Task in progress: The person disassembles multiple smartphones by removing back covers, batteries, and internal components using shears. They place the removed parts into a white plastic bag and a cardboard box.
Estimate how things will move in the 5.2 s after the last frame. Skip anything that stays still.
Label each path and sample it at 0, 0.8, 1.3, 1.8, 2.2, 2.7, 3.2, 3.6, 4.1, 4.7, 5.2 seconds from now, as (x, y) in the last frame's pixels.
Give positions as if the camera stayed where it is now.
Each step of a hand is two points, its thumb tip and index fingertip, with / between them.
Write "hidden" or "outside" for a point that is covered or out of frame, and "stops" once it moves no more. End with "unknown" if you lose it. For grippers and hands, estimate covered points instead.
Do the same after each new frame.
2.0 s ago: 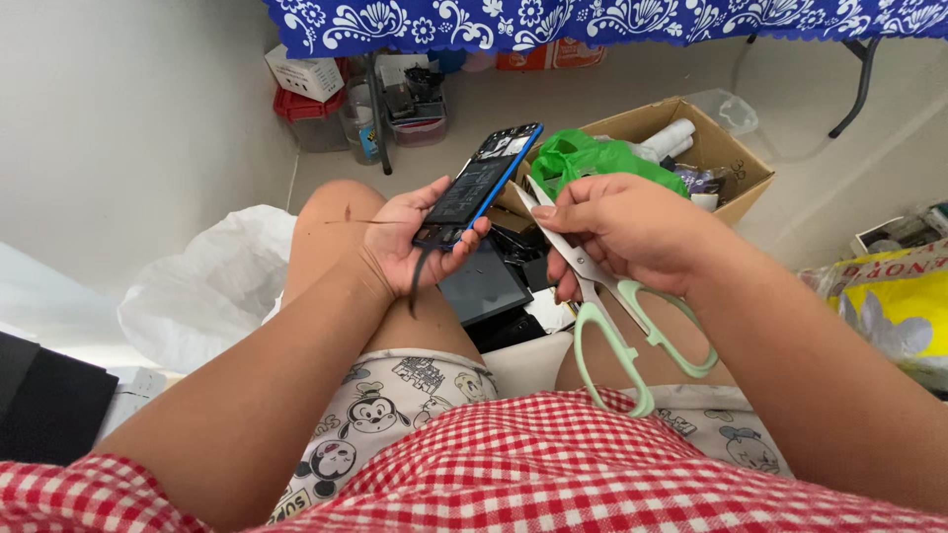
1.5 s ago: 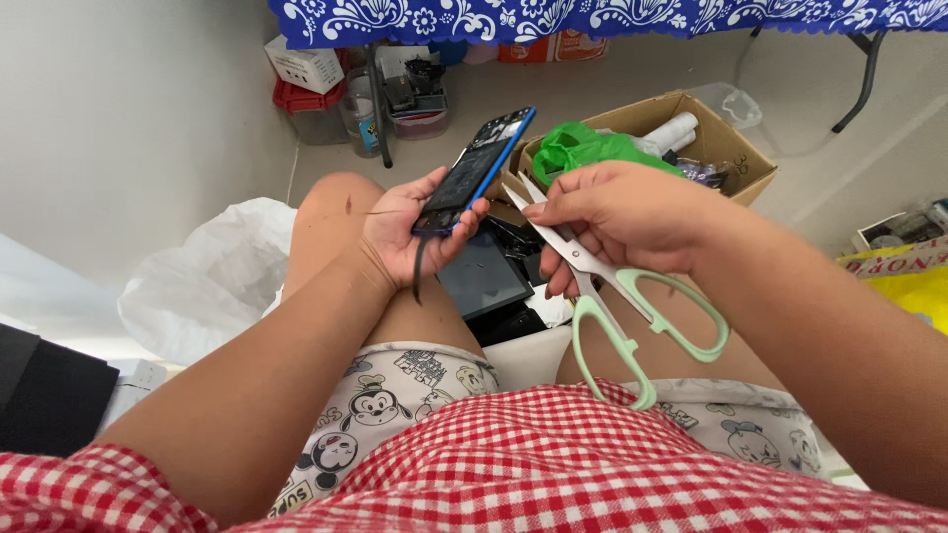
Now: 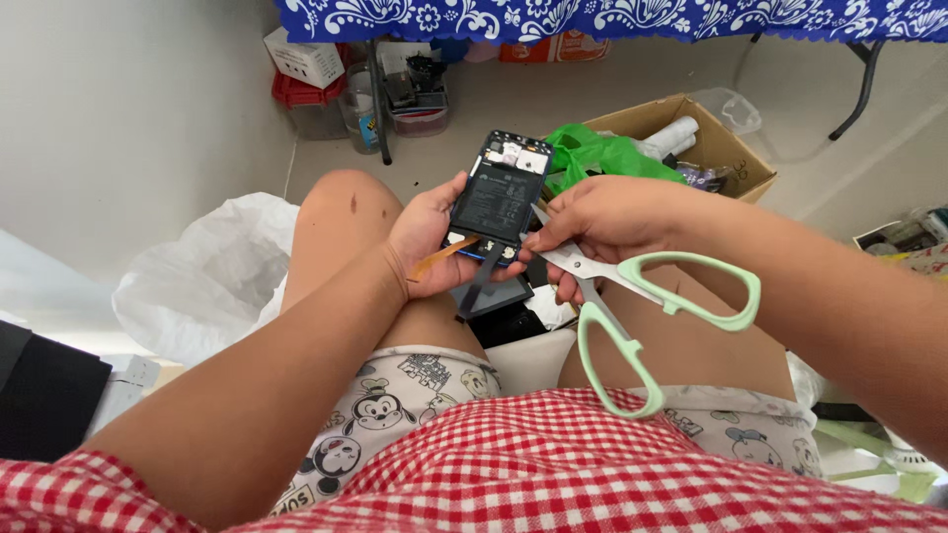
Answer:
opened blue smartphone: (499, 195) (496, 180) (503, 185) (501, 180) (502, 180) (503, 179) (501, 173) (512, 182) (510, 190) (524, 205) (519, 204)
scissors with mint green handles: (612, 287) (619, 272) (611, 273) (615, 278) (618, 277) (622, 252) (629, 262) (643, 259) (633, 279) (641, 302) (655, 301)
left hand: (462, 172)/(524, 205) (455, 157)/(525, 190) (465, 161)/(523, 194) (456, 156)/(519, 190) (455, 157)/(522, 190) (459, 159)/(521, 193) (455, 148)/(525, 188) (469, 152)/(538, 205) (471, 160)/(530, 217) (484, 166)/(543, 230) (482, 165)/(544, 224)
right hand: (537, 241)/(535, 252) (537, 224)/(538, 242) (525, 234)/(533, 245) (530, 222)/(535, 239) (532, 222)/(540, 239) (537, 214)/(535, 228) (540, 215)/(540, 232) (540, 225)/(541, 249) (531, 234)/(530, 252) (555, 247)/(541, 270) (572, 245)/(569, 261)

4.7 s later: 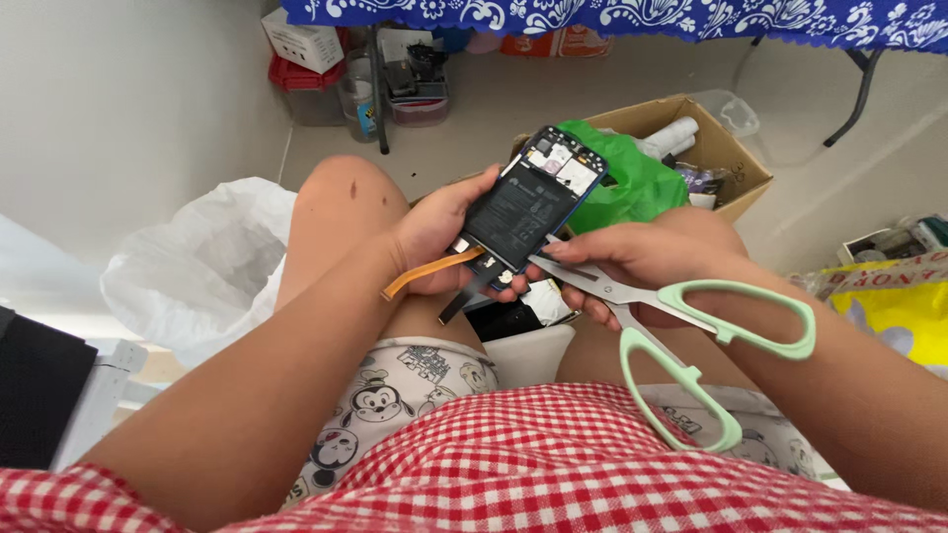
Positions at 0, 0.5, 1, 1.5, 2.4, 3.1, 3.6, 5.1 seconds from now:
opened blue smartphone: (527, 207) (523, 206) (526, 202) (528, 206) (499, 227) (511, 268) (471, 264) (215, 163)
scissors with mint green handles: (643, 308) (657, 308) (650, 298) (645, 293) (687, 346) (668, 356) (714, 345) (405, 381)
left hand: (488, 166)/(546, 233) (486, 166)/(547, 227) (487, 162)/(548, 228) (491, 162)/(550, 235) (452, 163)/(541, 255) (465, 213)/(546, 288) (429, 206)/(523, 251) (113, 130)/(265, 118)
right hand: (557, 251)/(543, 274) (576, 249)/(572, 265) (564, 245)/(558, 262) (559, 245)/(546, 266) (575, 289)/(578, 309) (565, 317)/(562, 334) (599, 293)/(604, 319) (360, 347)/(347, 343)

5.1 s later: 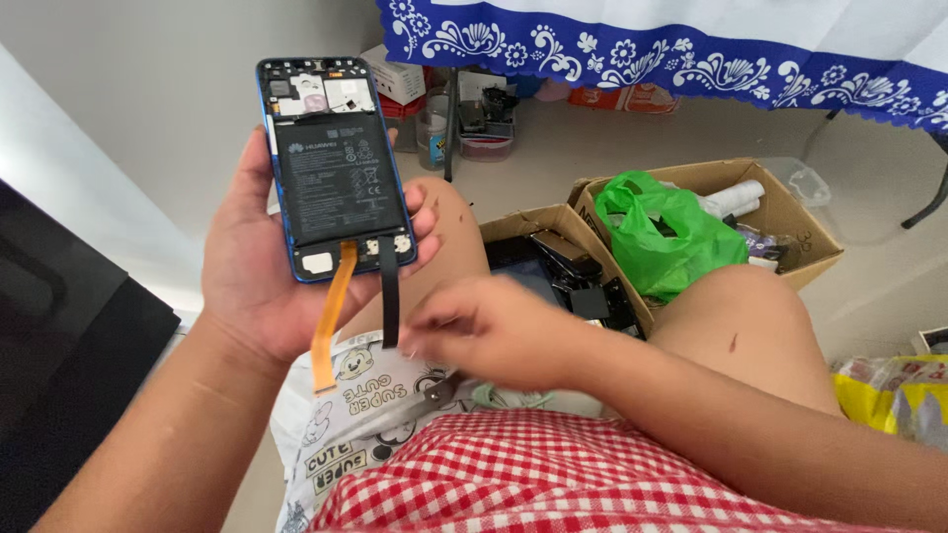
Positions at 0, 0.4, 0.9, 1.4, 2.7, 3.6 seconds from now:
opened blue smartphone: (335, 169) (382, 167) (434, 139) (459, 132) (556, 284) (551, 331)
left hand: (261, 132)/(385, 136) (312, 144)/(416, 138) (359, 133)/(466, 122) (341, 106)/(512, 124) (604, 329)/(535, 169) (547, 218)/(546, 241)
right hand: (424, 350)/(410, 344) (458, 230)/(466, 182) (455, 230)/(497, 164) (491, 251)/(533, 155) (570, 195)/(529, 227) (563, 250)/(543, 227)

